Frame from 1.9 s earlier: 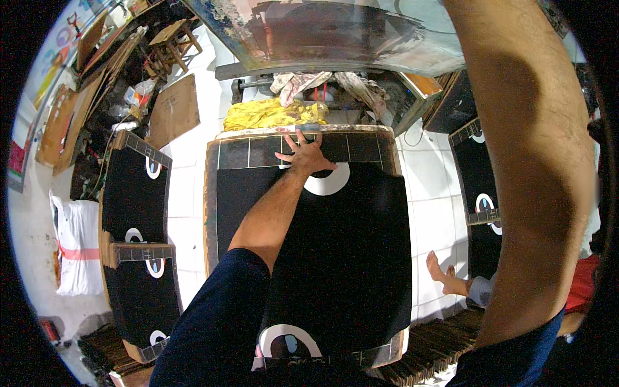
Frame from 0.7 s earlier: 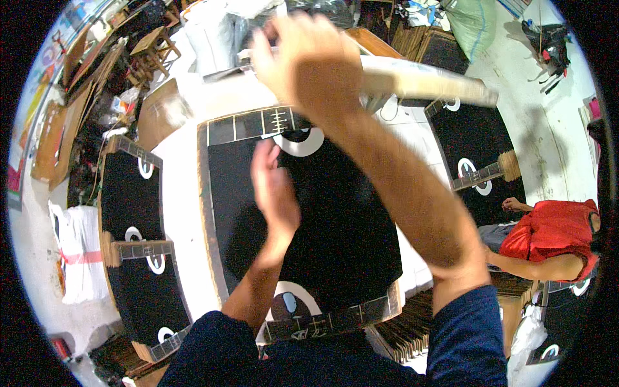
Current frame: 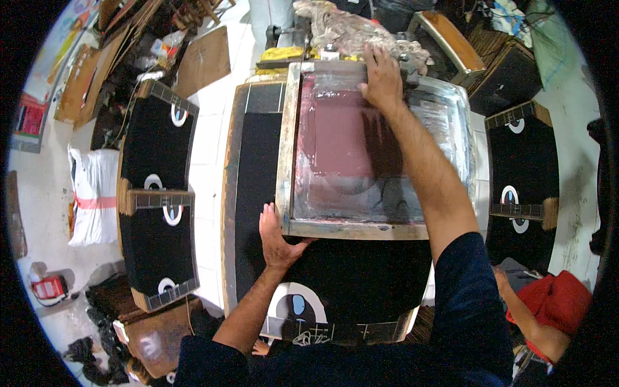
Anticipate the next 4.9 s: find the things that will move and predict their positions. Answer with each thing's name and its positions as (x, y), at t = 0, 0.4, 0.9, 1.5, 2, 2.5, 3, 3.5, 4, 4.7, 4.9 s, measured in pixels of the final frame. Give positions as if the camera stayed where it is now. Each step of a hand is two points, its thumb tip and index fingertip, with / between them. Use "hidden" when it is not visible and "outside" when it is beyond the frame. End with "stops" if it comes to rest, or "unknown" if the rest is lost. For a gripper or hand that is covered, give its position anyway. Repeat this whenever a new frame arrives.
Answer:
ink-stained squeegee: (363, 70) (355, 78) (350, 111) (361, 103) (380, 123) (368, 89) (368, 146) (365, 133) (364, 161) (364, 156) (365, 162)
left hand: (314, 237)/(272, 204) (312, 240)/(274, 207) (311, 240)/(273, 209) (306, 240)/(270, 209) (307, 240)/(269, 209) (314, 240)/(276, 208) (312, 240)/(276, 207) (312, 239)/(274, 208) (312, 236)/(273, 205) (301, 237)/(263, 208) (298, 238)/(260, 212)
right hand: (363, 77)/(367, 51) (356, 90)/(361, 73) (345, 119)/(341, 105) (355, 104)/(354, 98) (375, 126)/(377, 114) (368, 102)/(363, 85) (366, 151)/(363, 132) (366, 137)/(361, 121) (364, 164)/(360, 153) stops

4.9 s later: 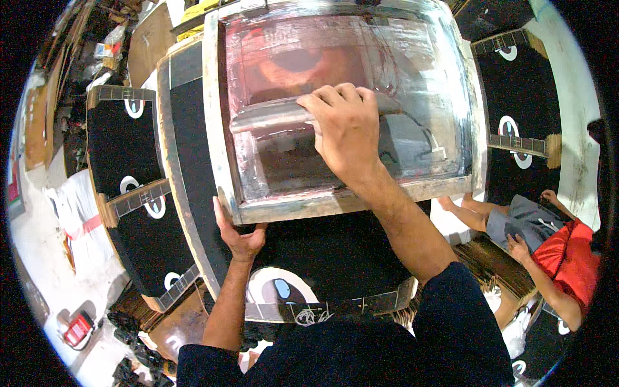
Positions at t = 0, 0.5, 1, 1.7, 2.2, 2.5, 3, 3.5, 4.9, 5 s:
wooden screen printing frame: (343, 102) (339, 96) (335, 96) (333, 90) (337, 52) outside outside outside outside outside
ink-stained squeegee: (317, 112) (276, 90) (261, 64) outside stops
board with black eye-print fabric: hidden hidden hidden hidden hidden hidden (254, 254) (251, 223) (193, 232) (161, 238)
left hand: (265, 215)/(214, 198) (270, 218)/(223, 205) (276, 217)/(229, 200) (282, 210)/(232, 191) (152, 191)/(104, 161) (218, 249)/(218, 247) (261, 284)/(259, 277) (268, 279)/(264, 273) (200, 270)/(197, 268) (173, 266)/(172, 266)
right hand: (316, 111)/(306, 98) (318, 98)/(309, 76) (310, 63)/(305, 42) (318, 76)/(320, 54) outside unknown

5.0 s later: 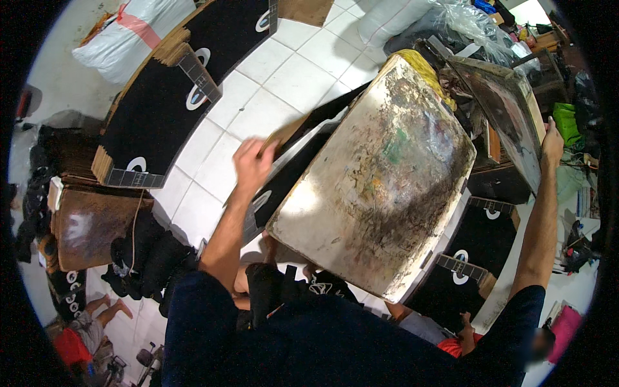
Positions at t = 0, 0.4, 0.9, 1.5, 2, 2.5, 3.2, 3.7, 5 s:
wooden screen printing frame: (503, 114) (512, 115) (518, 129) (519, 130) (527, 148) (529, 153) (510, 150) (444, 161) (440, 162)
ink-stained squeegee: (489, 100) (489, 100) (489, 100) (489, 100) (489, 100) (489, 100) (489, 100) (489, 100) (464, 124)
board with black eye-print fabric: (311, 121) (386, 187) (371, 167) (392, 167) (382, 193) (390, 185) (419, 188) stops
left hand: (270, 148)/(267, 147) (348, 216)/(364, 203) (381, 290)/(398, 275) (259, 183)/(257, 201) (278, 223)/(257, 202) (286, 216)/(264, 194) (395, 155)/(378, 128) (375, 166)/(356, 157) (373, 191)/(375, 151)
right hand: (550, 116)/(545, 125) (544, 103)/(543, 109) (542, 101)/(541, 109) (545, 118)/(541, 126) (547, 117)/(543, 125) (560, 97)/(559, 106) (529, 136)/(522, 139) (448, 132)/(464, 124) (445, 123)/(451, 117)

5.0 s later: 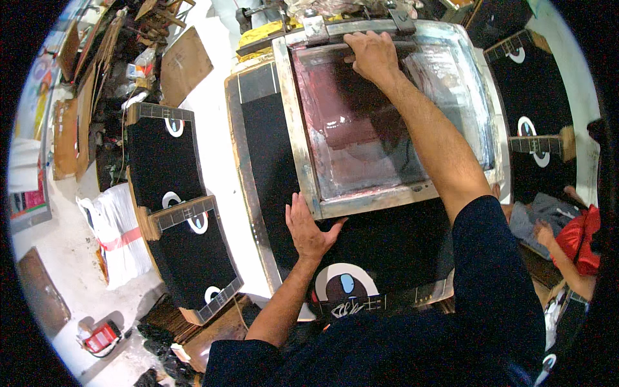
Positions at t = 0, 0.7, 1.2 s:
ink-stained squeegee: (356, 52) (405, 152) (386, 107)
right hand: (353, 58)/(350, 44) (377, 114)/(370, 107) (370, 99)/(363, 83)

